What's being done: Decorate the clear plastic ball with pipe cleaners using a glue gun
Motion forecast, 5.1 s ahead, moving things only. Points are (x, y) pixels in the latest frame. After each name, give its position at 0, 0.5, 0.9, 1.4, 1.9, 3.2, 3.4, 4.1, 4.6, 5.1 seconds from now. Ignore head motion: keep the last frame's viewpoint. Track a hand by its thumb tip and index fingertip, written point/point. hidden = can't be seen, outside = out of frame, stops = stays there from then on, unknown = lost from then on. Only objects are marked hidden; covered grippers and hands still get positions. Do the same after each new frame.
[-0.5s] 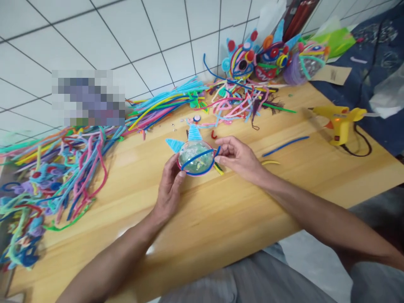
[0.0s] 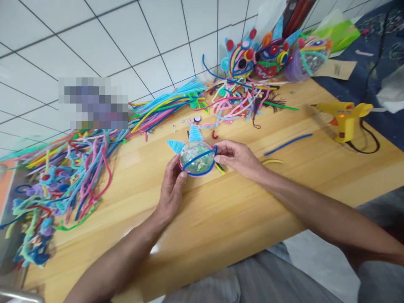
clear plastic ball with light blue ears: (197, 157) (199, 163) (199, 163) (199, 165) (198, 166) (199, 164) (199, 164) (204, 164) (202, 165) (205, 165)
dark blue pipe cleaner: (206, 171) (206, 173) (210, 177) (282, 204) stops
yellow hot glue gun: (344, 117) (344, 117) (344, 117) (344, 117) hidden (238, 159) (243, 167) (219, 200) (215, 196) (216, 195)
left hand: (185, 174)/(179, 156) (184, 176)/(181, 157) (203, 182)/(182, 155) (206, 182)/(184, 154) (207, 185)/(185, 152) (214, 184)/(189, 150) (208, 177)/(188, 151) (217, 181)/(192, 152) stops
right hand: (213, 160)/(212, 151) (213, 165)/(211, 156) (216, 160)/(217, 155) (317, 142)/(326, 145) unknown

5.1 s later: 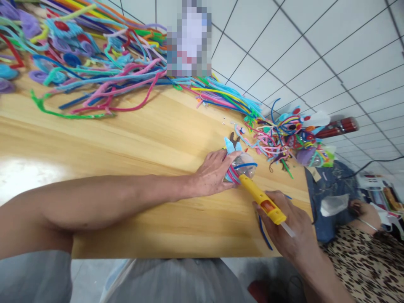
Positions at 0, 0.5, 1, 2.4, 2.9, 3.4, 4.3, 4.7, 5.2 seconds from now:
dark blue pipe cleaner: (263, 231) (263, 231) (263, 231) (263, 231) (263, 231) (263, 231) (295, 219) (300, 199) (283, 196)
yellow hot glue gun: (261, 199) (263, 199) (263, 199) (264, 204) (321, 191) (316, 191) (309, 191) stops
left hand: (237, 186)/(241, 153) (238, 186)/(242, 154) (238, 186)/(241, 154) (237, 186)/(241, 154) (235, 187)/(239, 152) (235, 184)/(240, 152) (234, 184)/(238, 152) (238, 186)/(238, 152) (233, 182)/(230, 148)
right hand: (263, 202)/(260, 201) (262, 202)/(262, 202) (262, 202)/(262, 202) (263, 209)/(264, 206) (312, 189)/(308, 192) unknown

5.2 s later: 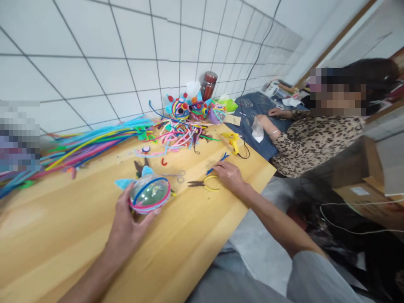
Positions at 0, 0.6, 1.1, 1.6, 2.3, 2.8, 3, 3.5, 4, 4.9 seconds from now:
dark blue pipe cleaner: (218, 163) (219, 163) (193, 172) (131, 219) (113, 223) (115, 220) (113, 221) (119, 218) (119, 217) (128, 216)
left hand: (159, 207)/(133, 182) (160, 207)/(132, 183) (163, 208)/(137, 182) (159, 209)/(138, 182) (155, 209)/(138, 182) (134, 207)/(137, 182) (133, 208)/(138, 183) (136, 207)/(139, 182) (141, 208)/(139, 181) (143, 205)/(140, 181)
right hand: (217, 168)/(212, 169) (217, 168)/(212, 169) (206, 167)/(201, 167) (153, 201)/(151, 205) (147, 205)/(147, 213) (148, 206)/(149, 214) (150, 207)/(145, 213) (160, 203)/(139, 210) (160, 202)/(139, 209) (167, 201)/(155, 206)

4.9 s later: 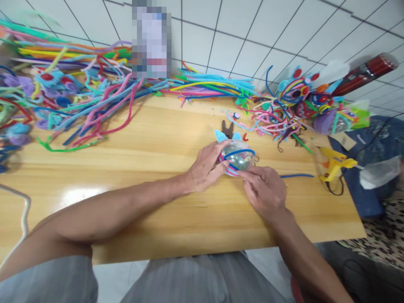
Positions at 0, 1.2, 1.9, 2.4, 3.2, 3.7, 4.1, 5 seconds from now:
dark blue pipe cleaner: (235, 167) (246, 172) stops
left hand: (230, 165)/(233, 142) (229, 162)/(232, 142) (231, 168)/(233, 142) (231, 167)/(233, 142) (233, 170)/(234, 142) (233, 169)/(234, 142) (232, 172)/(234, 142) (234, 170)/(226, 147)
right hand: (246, 175)/(239, 173) (249, 172)/(253, 166) (244, 170)/(252, 151) (250, 173)/(255, 162) (248, 173)/(236, 172) (248, 172)/(250, 173) (246, 172)/(254, 162) (246, 170)/(252, 154)

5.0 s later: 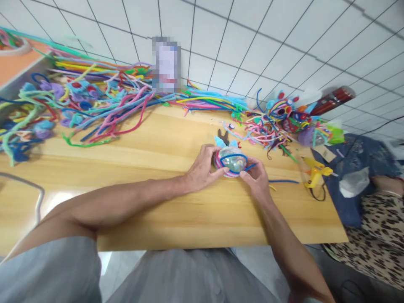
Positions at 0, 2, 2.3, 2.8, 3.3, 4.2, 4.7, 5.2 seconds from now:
dark blue pipe cleaner: (237, 173) (234, 163) (231, 162) (235, 162) (240, 166) (236, 164) stops
left hand: (228, 169)/(222, 151) (231, 168)/(224, 145) (232, 171)/(222, 145) (232, 173)/(226, 150) (231, 171)/(229, 153) (228, 171)/(230, 158) stops
right hand: (239, 171)/(244, 159) (234, 161)/(243, 155) (235, 161)/(243, 156) (237, 162)/(243, 158) (248, 167)/(249, 160) (238, 164)/(241, 169) stops

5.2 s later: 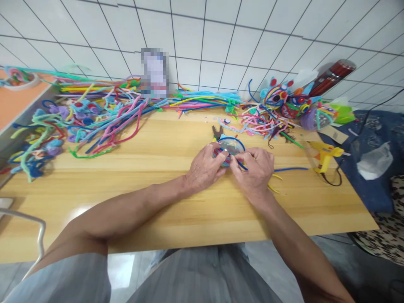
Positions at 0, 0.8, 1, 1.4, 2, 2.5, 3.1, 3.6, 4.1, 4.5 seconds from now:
left hand: (224, 165)/(228, 154) (227, 165)/(225, 146) (226, 165)/(224, 146) (228, 164)/(223, 143) (228, 163)/(221, 142) (231, 169)/(224, 146) (228, 171)/(240, 152) (226, 171)/(239, 153) (226, 171)/(240, 156) (230, 173)/(235, 153)
right hand: (234, 155)/(235, 160) (242, 161)/(236, 158) (242, 161)/(237, 157) (238, 162)/(238, 156) (235, 162)/(238, 154) (235, 166)/(241, 155) (234, 167)/(239, 155) (238, 165)/(243, 158) (236, 166)/(241, 159) (236, 166)/(240, 160)

